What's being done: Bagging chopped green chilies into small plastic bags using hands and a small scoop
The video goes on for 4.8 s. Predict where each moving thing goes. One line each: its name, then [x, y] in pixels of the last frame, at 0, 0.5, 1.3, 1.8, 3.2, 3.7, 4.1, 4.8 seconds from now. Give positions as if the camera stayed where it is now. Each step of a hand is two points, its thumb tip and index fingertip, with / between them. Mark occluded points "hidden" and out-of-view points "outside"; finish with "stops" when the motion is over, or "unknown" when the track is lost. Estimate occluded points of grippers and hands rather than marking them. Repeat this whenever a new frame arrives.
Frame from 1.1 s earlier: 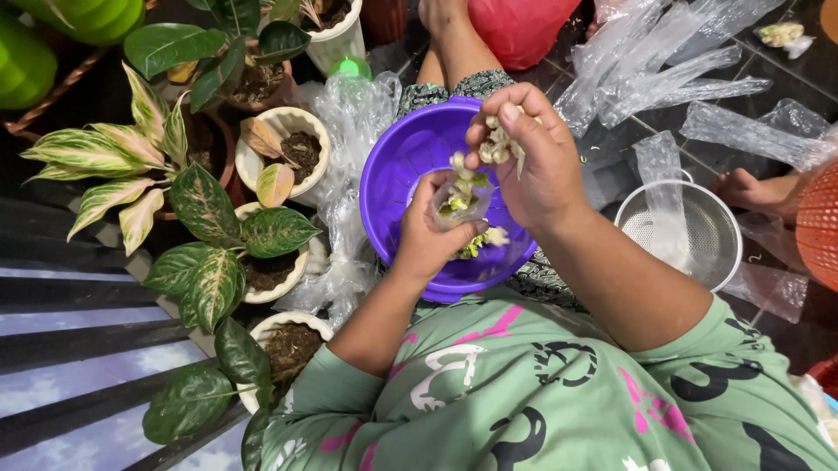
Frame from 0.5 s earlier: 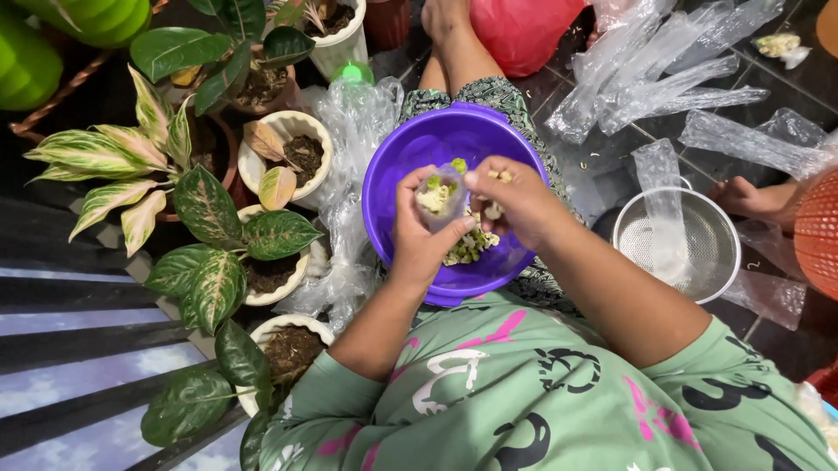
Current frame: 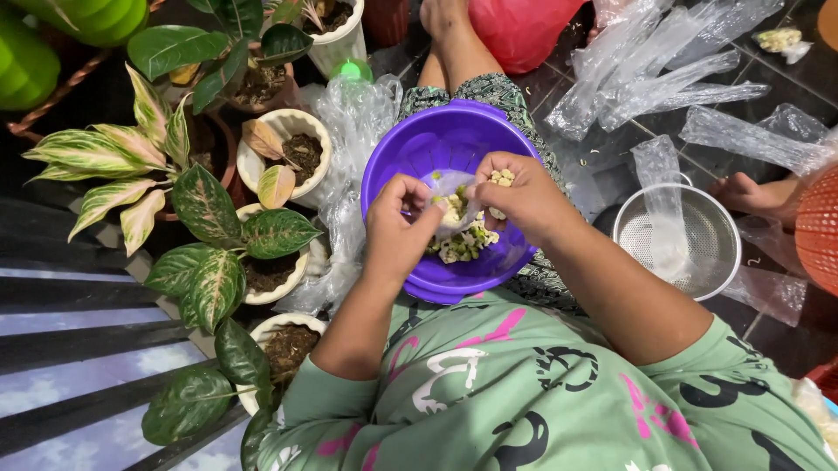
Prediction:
small plastic bag of chilies: [449, 204] [453, 205] [457, 211] [438, 194] [517, 231] [619, 277] [566, 252] [545, 229]
handful of chopped chilies: [500, 183] [522, 173] hidden hidden hidden hidden hidden hidden
left hand: [443, 203]/[429, 199] [433, 202]/[427, 204] [447, 183]/[440, 204] [423, 178]/[418, 195] [520, 259]/[530, 267] [589, 304]/[589, 306] [554, 254]/[549, 255] [543, 212]/[547, 203]
right hand: [472, 195]/[475, 191] [491, 193]/[495, 187] [441, 163]/[461, 157] [488, 187]/[482, 167] [518, 220]/[511, 200] [771, 130]/[739, 151] [592, 263]/[605, 241] [566, 216]/[576, 188]

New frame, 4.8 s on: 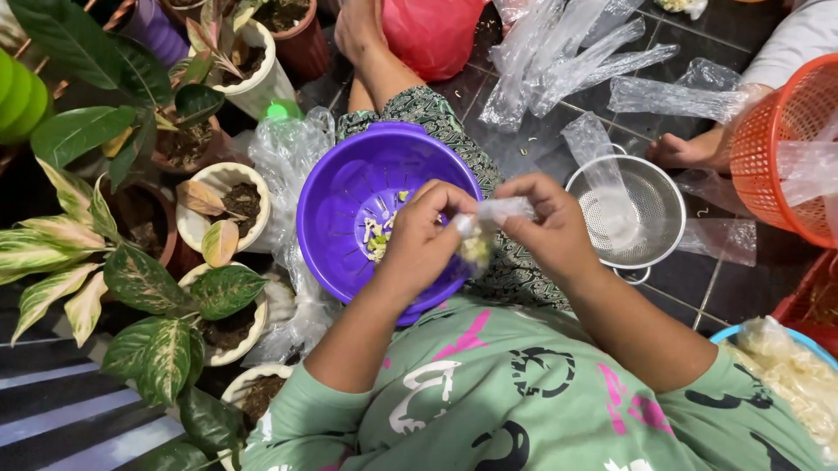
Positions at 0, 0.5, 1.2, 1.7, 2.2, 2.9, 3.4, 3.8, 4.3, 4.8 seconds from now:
purple plastic colander: [389, 221] [389, 221] [389, 221] [389, 221] [381, 229] [375, 236] [370, 234] [363, 235] [367, 235] [370, 245]
small plastic bag of chilies: [478, 235] [474, 212] [484, 249] [513, 218] hidden hidden hidden hidden hidden hidden
steel strainer with handles: [625, 211] [625, 211] [625, 211] [625, 211] [625, 211] [625, 211] [625, 211] [624, 215] [601, 108] [622, 75]
empty clear plastic bag: [600, 165] [600, 165] [600, 165] [600, 165] [600, 165] [592, 157] [691, 211] [688, 225] [656, 160] [659, 140]
left hand: [470, 220]/[472, 211] [470, 211]/[477, 205] [483, 241]/[496, 246] [457, 252]/[467, 215] [297, 238]/[273, 218] [326, 268]/[330, 247] [329, 275]/[326, 249] [322, 278]/[319, 253] [325, 275]/[321, 246] [322, 284]/[323, 269]
right hand: [497, 218]/[501, 189] [474, 222]/[489, 212] [487, 257]/[490, 220] [522, 218]/[517, 202] [742, 19]/[757, 8] [593, 205]/[621, 174] [671, 238]/[691, 248] [653, 251]/[659, 246] [618, 155]/[620, 153] [621, 127]/[620, 124]

